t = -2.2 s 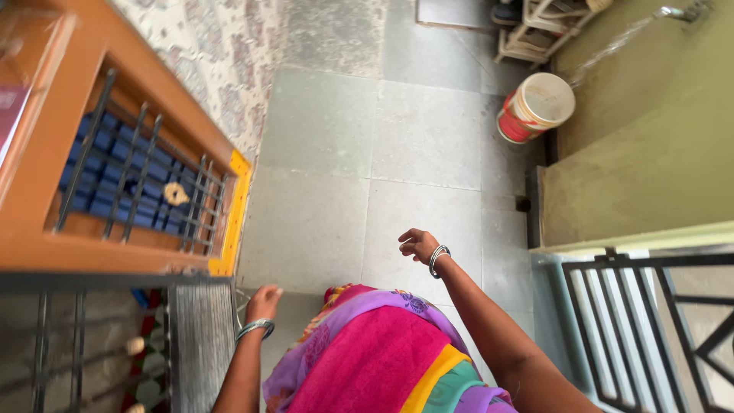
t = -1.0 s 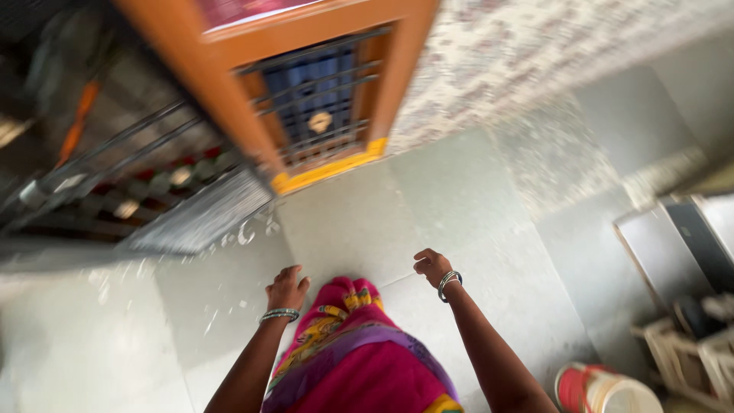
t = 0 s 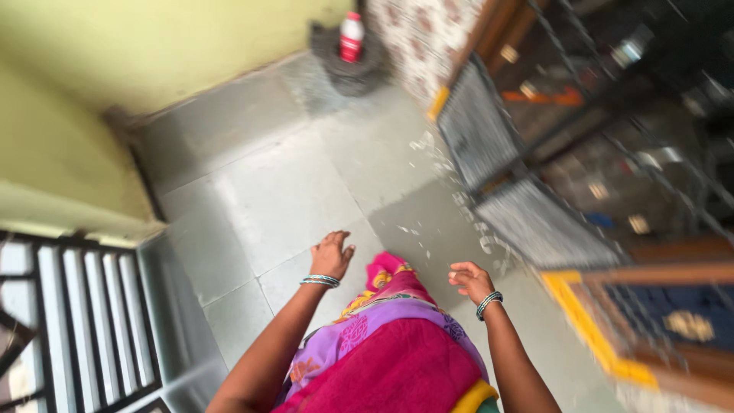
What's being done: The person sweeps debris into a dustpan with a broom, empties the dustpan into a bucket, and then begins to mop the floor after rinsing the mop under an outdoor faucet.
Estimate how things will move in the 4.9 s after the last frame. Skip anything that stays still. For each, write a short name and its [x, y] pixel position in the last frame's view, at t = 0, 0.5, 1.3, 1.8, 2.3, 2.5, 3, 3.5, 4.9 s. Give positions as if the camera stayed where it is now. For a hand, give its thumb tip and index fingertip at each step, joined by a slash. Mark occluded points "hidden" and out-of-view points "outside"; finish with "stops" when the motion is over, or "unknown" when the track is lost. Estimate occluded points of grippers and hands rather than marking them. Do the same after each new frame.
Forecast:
green-handled mop with teal head: hidden hidden hidden outside outside outside outside outside [240, 338]
left hand: [353, 248]/[348, 234] [264, 155]/[267, 153] [93, 31]/[93, 38] outside outside outside outside outside [300, 343]/[297, 344]
right hand: [452, 274]/[452, 268] [367, 149]/[366, 145] outside outside outside outside outside [144, 24]/[145, 26] outside

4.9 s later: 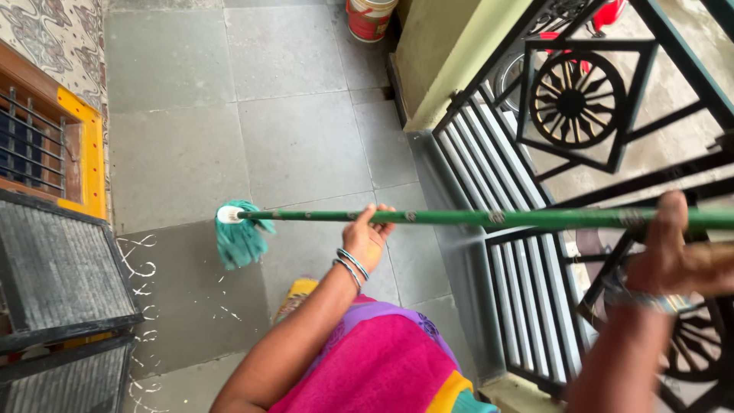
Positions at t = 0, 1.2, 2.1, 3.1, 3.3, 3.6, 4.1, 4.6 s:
green-handled mop with teal head: [419, 217] outside outside outside outside outside outside outside
left hand: [371, 207]/[374, 208] outside outside outside outside outside outside outside
right hand: [672, 206]/[719, 199] outside outside outside outside outside outside outside

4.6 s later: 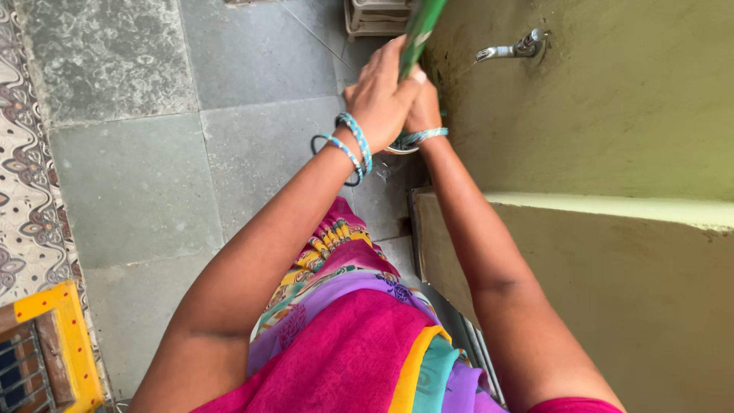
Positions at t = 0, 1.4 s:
green-handled mop with teal head: [413, 52] [471, 82]
left hand: [414, 72]/[401, 38] [302, 163]/[303, 150]
right hand: [391, 79]/[398, 67] [466, 56]/[466, 67]

